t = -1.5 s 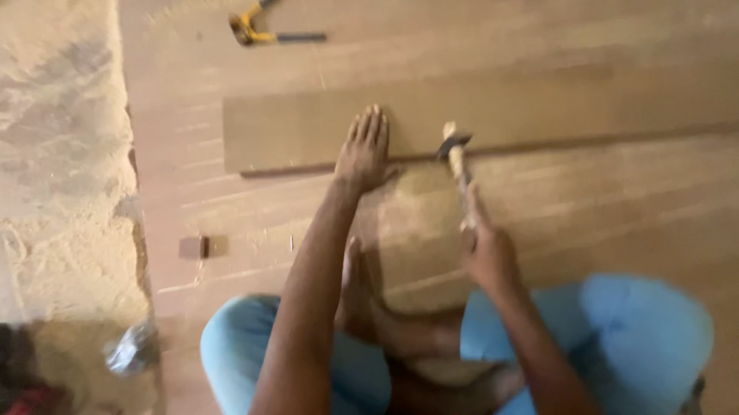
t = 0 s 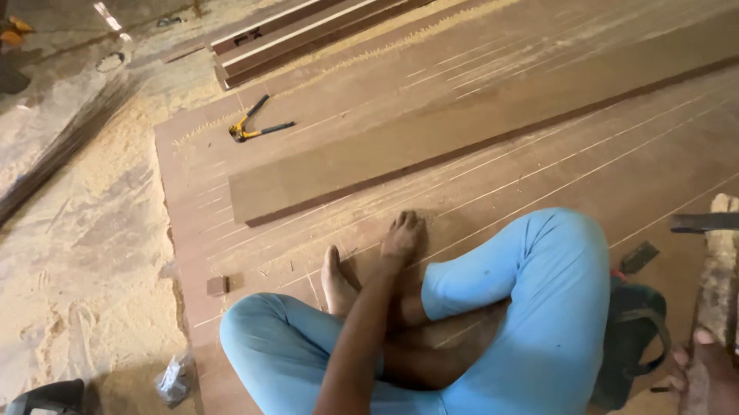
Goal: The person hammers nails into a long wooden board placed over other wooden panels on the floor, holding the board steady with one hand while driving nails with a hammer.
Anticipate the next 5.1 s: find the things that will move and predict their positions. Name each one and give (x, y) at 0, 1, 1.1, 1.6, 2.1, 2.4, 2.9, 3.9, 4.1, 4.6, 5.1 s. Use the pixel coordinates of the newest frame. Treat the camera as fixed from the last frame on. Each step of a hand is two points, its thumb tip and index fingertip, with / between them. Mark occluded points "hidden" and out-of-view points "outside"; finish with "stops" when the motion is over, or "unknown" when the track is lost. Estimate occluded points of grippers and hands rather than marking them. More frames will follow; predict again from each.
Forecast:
wooden-handled hammer: (718, 271) (582, 166) (541, 123) (478, 103) (478, 99) (449, 95) (400, 150) (450, 137) (435, 142) (403, 142) (431, 134)
small metal nail: hidden (390, 220) (393, 214) (372, 180) (392, 157) (390, 157) (388, 159) (394, 159) (393, 160) (391, 162) hidden
left hand: (419, 236)/(421, 223) (392, 224)/(394, 218) (393, 215)/(395, 212) (368, 177)/(369, 173) (392, 156)/(393, 150) (392, 159)/(389, 150) (388, 161)/(382, 143) (394, 159)/(395, 151) (394, 163)/(387, 142) (394, 165)/(378, 137) (390, 174)/(377, 134)
right hand: (684, 320)/(674, 327) (562, 216)/(591, 176) (518, 172)/(549, 133) (458, 137)/(485, 109) (458, 134)/(487, 107) (442, 142)/(457, 104) (419, 188)/(411, 152) (449, 172)/(462, 145) (441, 181)/(446, 150) (420, 183)/(413, 150) (441, 173)/(442, 140)

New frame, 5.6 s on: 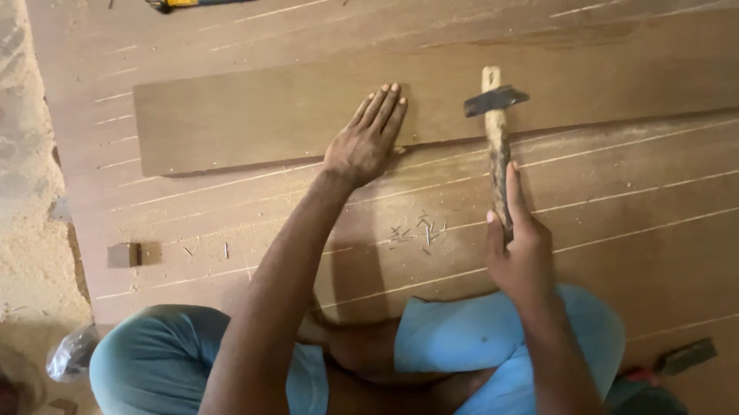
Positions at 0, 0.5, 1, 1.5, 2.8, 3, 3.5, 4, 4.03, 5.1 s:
wooden-handled hammer: (498, 141) (457, 187) (463, 180) (438, 153) (460, 158) (455, 161) (441, 168) (436, 157) (440, 147) (549, 104)
left hand: (409, 149)/(399, 97) (393, 150)/(397, 99) (406, 153)/(394, 96) (413, 157)/(389, 91) (415, 160)/(394, 100) (418, 155)/(394, 97) (411, 159)/(392, 100) (401, 165)/(383, 100) (401, 162)/(384, 97) (407, 166)/(388, 109)
right hand: (491, 219)/(518, 169) (518, 183)/(502, 165) (498, 218)/(497, 184) (464, 224)/(468, 171) (457, 232)/(472, 186) (458, 227)/(474, 182) (450, 236)/(460, 187) (445, 226)/(459, 177) (453, 218)/(470, 171) (524, 173)/(567, 122)

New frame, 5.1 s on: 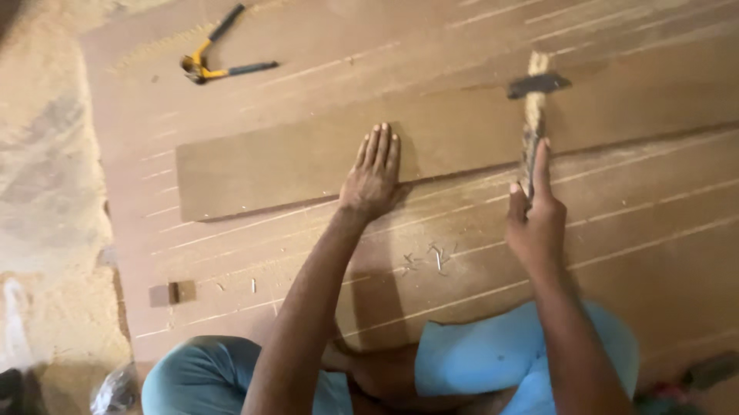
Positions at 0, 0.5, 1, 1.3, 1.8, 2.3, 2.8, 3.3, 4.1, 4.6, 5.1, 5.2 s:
wooden-handled hammer: (533, 124) (555, 137) (511, 147) (391, 189) (444, 187) (392, 222) (394, 252) (386, 269) (431, 158) (431, 165) (377, 197) (401, 186)
left hand: (411, 185)/(392, 135) (422, 288)/(415, 290) (319, 142)/(299, 110) (313, 136)/(287, 107) (306, 131)/(281, 102) (306, 133)/(280, 104) (309, 134)/(283, 104) stops
right hand: (517, 185)/(550, 139) (529, 196)/(570, 146) (499, 204)/(528, 156) (419, 244)/(411, 201) (405, 242)/(405, 203) (443, 223)/(420, 200) (438, 215)/(431, 212) (432, 211)/(426, 206) (446, 229)/(449, 224) (427, 225)/(446, 217) (405, 235)/(421, 230) (420, 236)/(439, 244)

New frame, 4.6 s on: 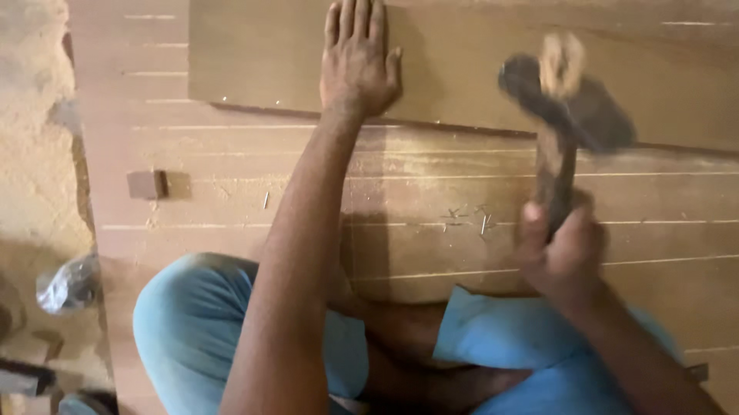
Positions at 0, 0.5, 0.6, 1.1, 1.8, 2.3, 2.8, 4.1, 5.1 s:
wooden-handled hammer: (558, 144) (456, 159) (485, 152) (652, 131) (685, 135) (707, 146) (684, 142) (688, 142) (693, 144)
long wooden board: (468, 69) (468, 69) (468, 69) (468, 69) (468, 69) (488, 86) (482, 81) (485, 84) (422, 71)
left hand: (397, 61)/(375, 7) (396, 51)/outside (397, 55)/(372, 1) (437, 132)/(453, 87) (411, 127)/(448, 92) (520, 40)/(510, 4) (498, 17)/(477, 15) (499, 8)/(474, 28) (451, 169)/(456, 162)
right hand: (532, 214)/(548, 208) (480, 211)/(495, 209) (494, 215)/(508, 228) (609, 179)/(601, 191) (635, 174)/(624, 188) (654, 171)/(635, 185) (635, 170)/(620, 182) (638, 168)/(622, 179) (646, 166)/(636, 179)

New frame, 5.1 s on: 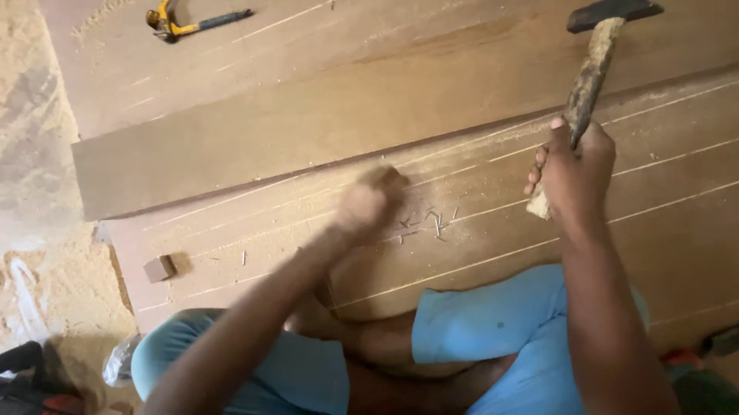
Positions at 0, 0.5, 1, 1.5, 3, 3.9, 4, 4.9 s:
wooden-handled hammer: (589, 81) (589, 78) (582, 78) (491, 92) (482, 111) (372, 143) (468, 130) (387, 166)
small metal nail: hidden hidden (385, 163) (360, 151) hidden hidden hidden hidden
left hand: (395, 186)/(399, 178) (432, 213)/(432, 199) (386, 166)/(392, 160) (359, 150)/(358, 146) (369, 157)/(346, 95) (365, 161)/(329, 97) (365, 160)/(329, 98) (367, 155)/(326, 92)
right hand: (554, 120)/(553, 135) (554, 120)/(551, 137) (546, 122)/(543, 141) (482, 173)/(483, 144) (480, 181)/(501, 124) (418, 216)/(407, 167) (440, 224)/(439, 174) (417, 223)/(405, 176)

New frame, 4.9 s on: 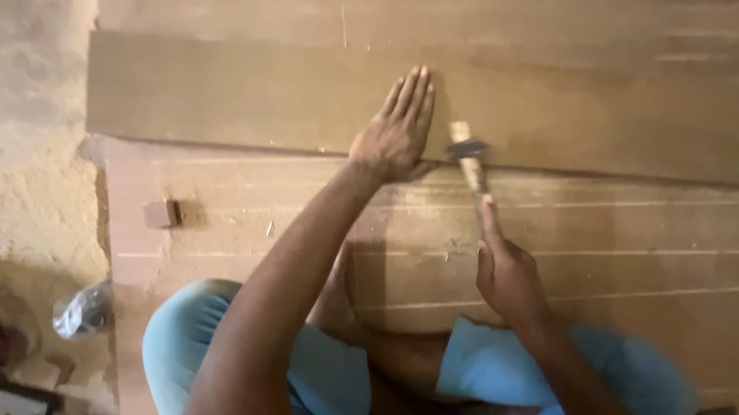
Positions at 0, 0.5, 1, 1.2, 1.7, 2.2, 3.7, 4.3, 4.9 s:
wooden-handled hammer: (473, 179) (619, 151) (673, 158) (667, 160) (665, 165) (676, 163) (563, 168) (548, 173) (542, 174)
small metal nail: hidden hidden hidden hidden hidden (456, 221) (493, 151) stops
left hand: (444, 158)/(425, 78) (446, 184)/(448, 133) (462, 248)/(458, 232) (459, 254)/(463, 231) (477, 252)/(476, 230) (451, 231)/(457, 222) (495, 152)/(498, 128) (493, 150)/(495, 121) (491, 153)/(494, 112)
right hand: (485, 244)/(495, 195) (574, 212)/(627, 175) (611, 208)/(685, 174) (613, 207)/(682, 171) (611, 205)/(680, 174) (613, 207)/(686, 178) (541, 236)/(582, 190) (529, 246)/(564, 198) (528, 252)/(561, 203)

